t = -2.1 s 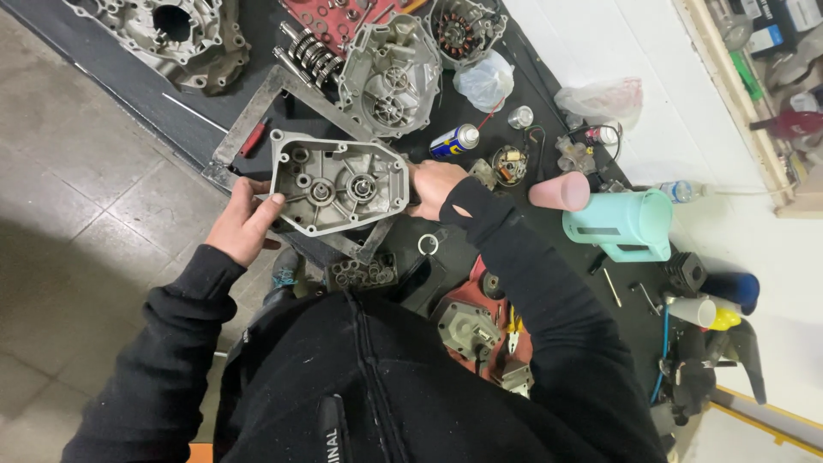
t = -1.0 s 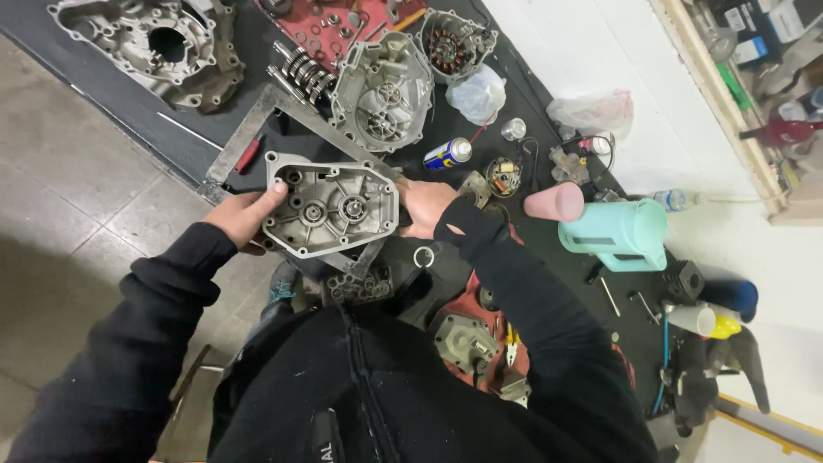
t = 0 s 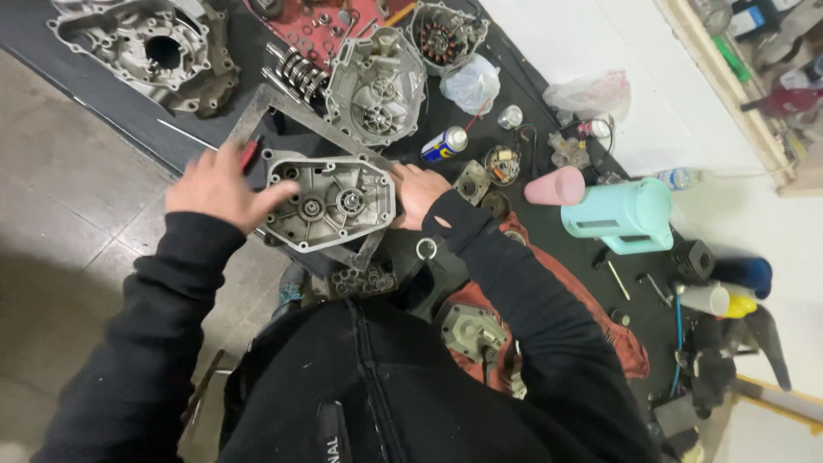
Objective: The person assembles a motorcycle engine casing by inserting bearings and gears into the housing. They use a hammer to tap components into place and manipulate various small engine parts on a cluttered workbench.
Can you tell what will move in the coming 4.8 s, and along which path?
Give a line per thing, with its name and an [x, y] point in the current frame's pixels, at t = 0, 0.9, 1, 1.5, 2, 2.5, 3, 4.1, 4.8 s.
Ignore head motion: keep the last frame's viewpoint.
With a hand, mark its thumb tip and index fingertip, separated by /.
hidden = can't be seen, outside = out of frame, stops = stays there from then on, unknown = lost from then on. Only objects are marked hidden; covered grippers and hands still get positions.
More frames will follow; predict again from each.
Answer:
left hand: [297, 190]/[241, 151] [354, 235]/[348, 142] [355, 234]/[347, 142] [356, 236]/[347, 142] [355, 238]/[348, 144] [355, 235]/[345, 143] [356, 239]/[346, 144] [365, 243]/[349, 145] [364, 243]/[350, 146]
right hand: [387, 220]/[381, 171] [347, 190]/[368, 187] [346, 190]/[369, 186] [347, 192]/[368, 188] [348, 193]/[369, 188] [347, 195]/[368, 190] [352, 204]/[362, 191] stops

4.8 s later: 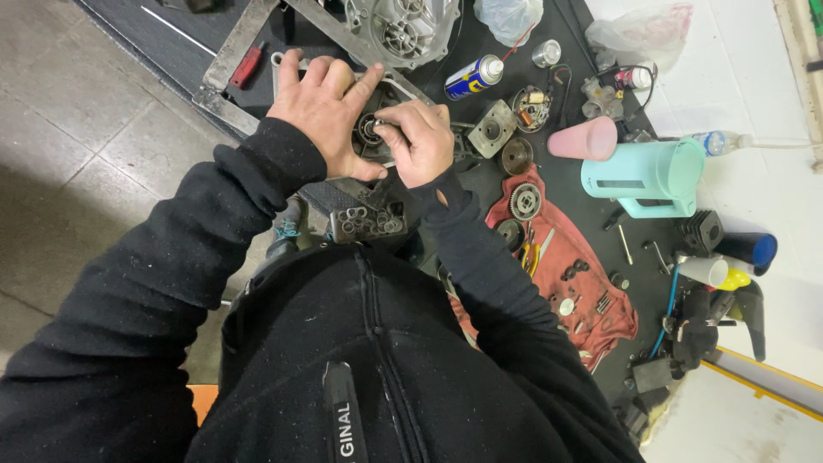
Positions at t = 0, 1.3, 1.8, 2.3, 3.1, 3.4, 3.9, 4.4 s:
deep silver crankcase half with polygonal rim: [356, 126] [354, 118] [354, 115] [351, 106] [478, 61] [474, 70] [475, 79] [478, 89]
small steel ball bearing: [370, 129] [370, 129] [370, 129] hidden hidden hidden [329, 28] [337, 41]
left hand: [379, 178]/[373, 61] [388, 114]/[370, 61] [384, 115]/[368, 59] [405, 76]/[389, 13] [363, 132]/[353, 96] [381, 117]/[362, 75] [295, 6]/[333, 48] [305, 15]/[346, 61]
right hand: [377, 128]/[380, 116] [410, 149]/[409, 99] [403, 140]/[406, 94] [401, 126]/[408, 84] [484, 145]/[498, 116] [479, 152]/[489, 127] [476, 159]/[486, 131] [476, 162]/[483, 140]

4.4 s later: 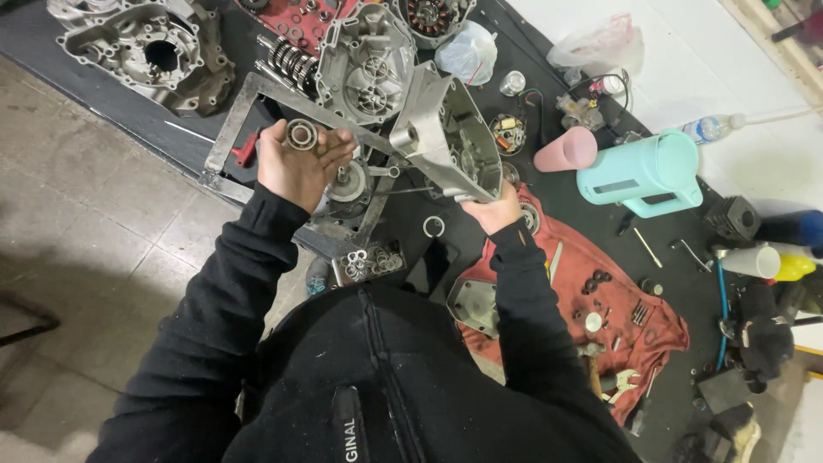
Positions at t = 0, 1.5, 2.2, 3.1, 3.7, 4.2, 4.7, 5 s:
deep silver crankcase half with polygonal rim: [449, 136] [449, 144] [462, 167] [483, 212] [475, 225] [482, 189] [344, 165] [353, 147]
small steel ball bearing: [301, 135] [316, 156] [323, 167] hidden hidden [290, 200] [199, 231] [230, 217]
left hand: [281, 119]/[319, 144] [300, 145]/[328, 155] [340, 174]/[339, 155] [321, 200]/[317, 185] [323, 208]/[319, 188] [310, 209]/[302, 179] [198, 223]/[197, 202] [242, 233]/[241, 209]
right hand: [462, 199]/[464, 179] [463, 206]/[466, 185] [467, 227]/[476, 209] [500, 244]/[520, 228] [497, 245]/[514, 239] [500, 216]/[519, 190] [394, 188]/[399, 155] [398, 190]/[403, 155]

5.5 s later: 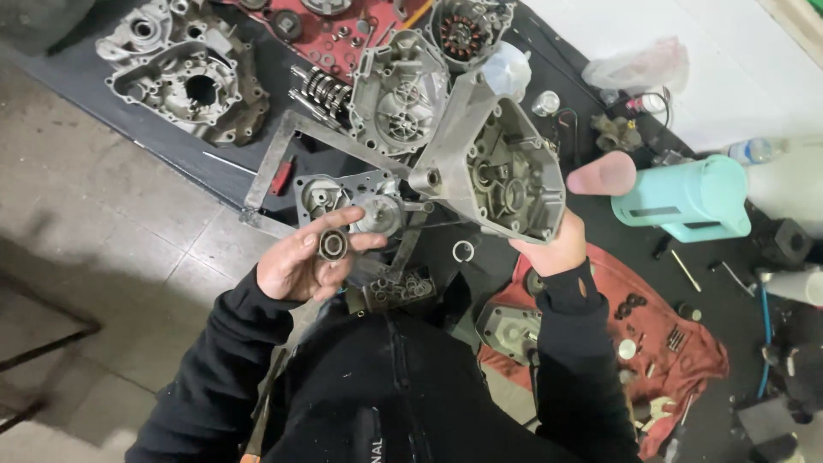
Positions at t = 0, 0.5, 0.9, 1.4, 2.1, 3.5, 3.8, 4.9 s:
deep silver crankcase half with polygonal rim: [495, 161] [493, 177] [487, 183] [488, 185] [482, 187] [360, 212] stops
small steel ball bearing: [333, 244] [342, 209] [383, 203] [383, 208] [382, 203] hidden [379, 215] [379, 215]
left hand: [313, 231]/[361, 210] [340, 217]/[353, 196] [386, 222]/[365, 207] [385, 228]/[387, 190] [379, 226]/[387, 187] [302, 299]/[266, 180] [317, 283]/[283, 188] [323, 261]/[295, 193]
right hand: [511, 235]/[524, 208] [509, 245]/[520, 218] [504, 245]/[517, 216] [502, 247]/[515, 219] [497, 248]/[511, 219] [412, 230]/[412, 189] [408, 229]/[415, 184] [408, 237]/[413, 187]

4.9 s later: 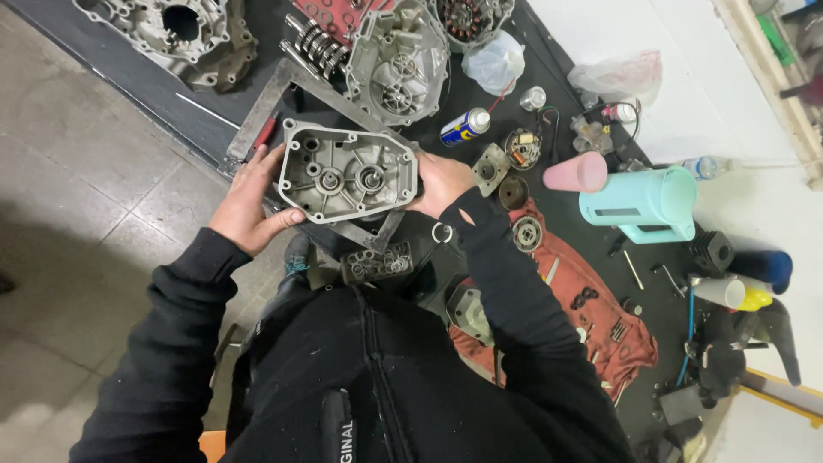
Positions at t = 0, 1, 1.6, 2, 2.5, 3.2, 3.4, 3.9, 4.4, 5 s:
left hand: [306, 223]/[280, 148] [306, 223]/[279, 158] [324, 218]/[284, 137] [362, 231]/[347, 128] [361, 224]/[348, 125] [364, 224]/[349, 126] [364, 224]/[351, 126] [293, 170]/[249, 113] [276, 181]/[278, 174] [273, 192]/[260, 152]
right hand: [394, 207]/[403, 157] [408, 203]/[406, 161] [407, 202]/[406, 162] [395, 194]/[405, 157] [363, 180]/[384, 176] [365, 180]/[387, 177] [364, 180]/[387, 177] [419, 173]/[421, 147] [411, 181]/[420, 155] [412, 192]/[416, 162]

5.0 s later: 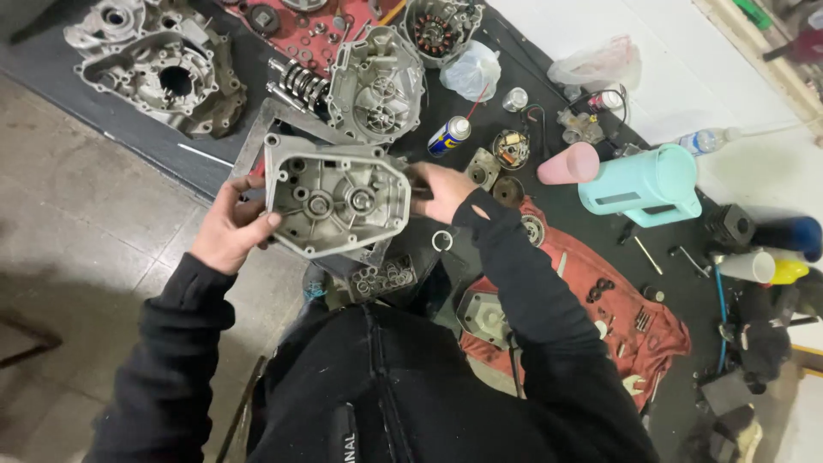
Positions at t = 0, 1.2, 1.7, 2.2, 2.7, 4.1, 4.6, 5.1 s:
silver crankcase half with crankshaft and long studs: hidden [348, 221] [338, 230] [334, 230] [322, 231] stops
small steel bolt: hidden hidden hidden hidden hidden hidden [539, 334] [493, 321]
left hand: [274, 218]/[261, 183] [280, 220]/[306, 221] [271, 231]/[302, 239] [266, 235]/[302, 243] [283, 303]/[262, 199] [289, 302]/[283, 209] unknown
right hand: [407, 204]/[409, 175] [422, 241]/[424, 208] [407, 241]/[401, 209] [413, 232]/[401, 210] [414, 260]/[422, 226] [401, 323]/[410, 295] [537, 335]/[544, 333] [517, 292]/[520, 288]

